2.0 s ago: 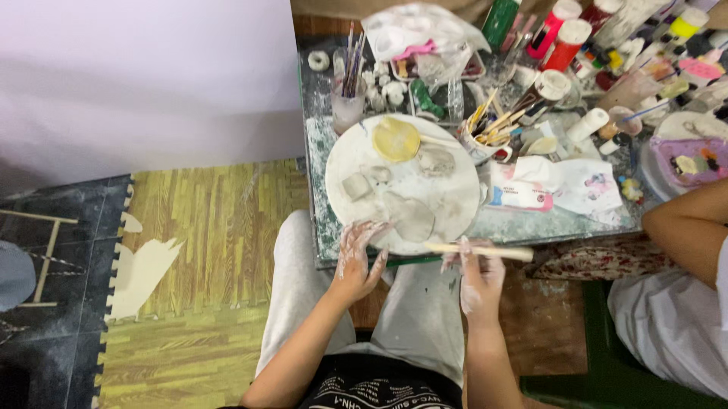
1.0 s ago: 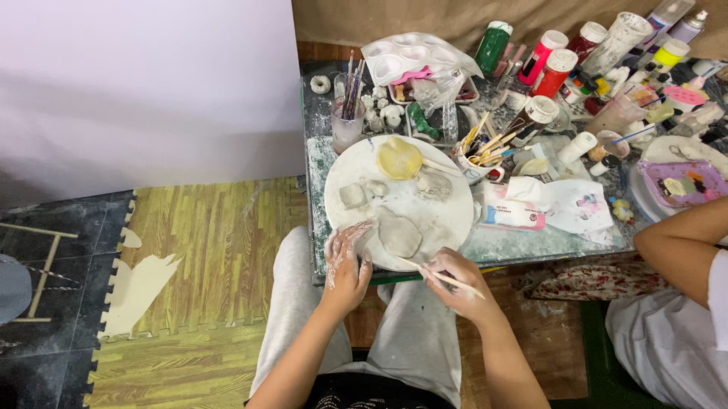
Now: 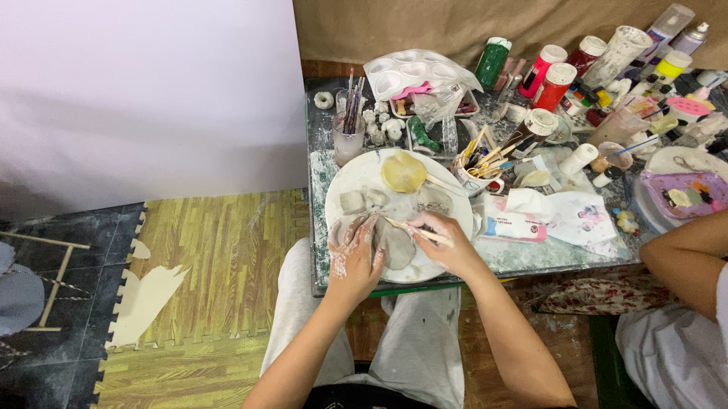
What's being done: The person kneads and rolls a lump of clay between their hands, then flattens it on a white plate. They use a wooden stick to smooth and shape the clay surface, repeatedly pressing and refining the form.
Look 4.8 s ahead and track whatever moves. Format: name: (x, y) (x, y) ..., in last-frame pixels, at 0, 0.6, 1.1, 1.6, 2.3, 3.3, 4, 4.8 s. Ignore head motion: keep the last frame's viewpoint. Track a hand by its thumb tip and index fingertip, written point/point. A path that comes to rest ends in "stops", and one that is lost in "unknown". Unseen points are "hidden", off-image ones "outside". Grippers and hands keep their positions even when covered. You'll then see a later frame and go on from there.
wooden sculpting stick: (419, 232) (469, 238) (465, 244) (435, 248) (445, 241) (431, 227) (436, 228) (444, 229)
small gray clay lump: (377, 198) (377, 198) (377, 198) (377, 198) (377, 198) (377, 198) (383, 218) (390, 241)
left hand: (382, 249)/(375, 215) (395, 263)/(382, 223) (397, 270)/(386, 228) (377, 252)/(379, 214) (384, 261)/(379, 219) (354, 216)/(345, 187) (368, 218)/(357, 189) (395, 243)/(390, 250)
right hand: (414, 234)/(412, 225) (463, 241)/(461, 233) (458, 246)/(457, 237) (431, 253)/(425, 240) (450, 243)/(449, 236) (415, 223)/(424, 184) (396, 219)/(398, 189) (421, 232)/(405, 247)

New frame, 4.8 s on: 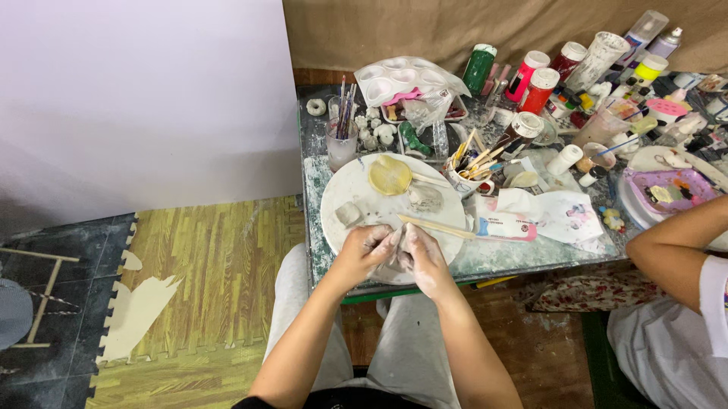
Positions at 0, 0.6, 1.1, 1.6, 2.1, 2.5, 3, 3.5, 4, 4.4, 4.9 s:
small gray clay lump: (387, 240) (350, 218) (386, 257) (391, 262) (392, 268) (392, 264) (395, 264) (421, 263) (421, 262) (409, 259) (416, 261)
left hand: (392, 241)/(387, 249) (356, 222)/(357, 208) (391, 261)/(398, 242) (392, 258)/(401, 234) (386, 256)/(413, 252) (387, 254)/(413, 248) (392, 263)/(394, 249) (420, 262)/(424, 248) (415, 264)/(420, 248) (405, 258)/(410, 248) (410, 262)/(414, 250)
right hand: (417, 231)/(401, 246) (381, 223)/(380, 197) (400, 256)/(383, 257) (394, 258)/(383, 249) (395, 264)/(384, 257) (397, 262)/(386, 264) (404, 268)/(396, 257) (432, 264)/(418, 260) (424, 262)/(420, 258) (418, 257)/(406, 258) (426, 253)/(414, 257)

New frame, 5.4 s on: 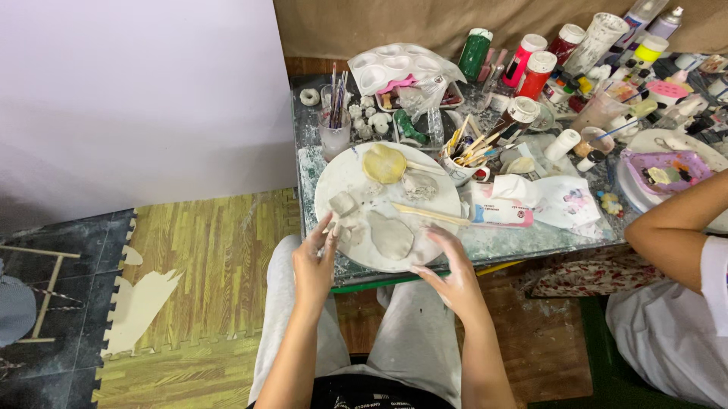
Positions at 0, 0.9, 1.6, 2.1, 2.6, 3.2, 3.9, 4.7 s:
small gray clay lump: (339, 232) (361, 185) (355, 185) stops
left hand: (337, 233)/(331, 213) (361, 194)/(362, 176) (363, 223)/(361, 201) (368, 225)/(360, 205) (375, 234)/(360, 202) (371, 234)/(344, 191) (358, 247)/(362, 210) (367, 256)/(357, 215)
right hand: (418, 263)/(433, 229) (389, 267)/(407, 227) (378, 253)/(387, 210) (372, 252)/(380, 207) (375, 258)/(381, 207) (375, 255)/(386, 201) (407, 255)/(416, 221) (406, 262)/(423, 219)

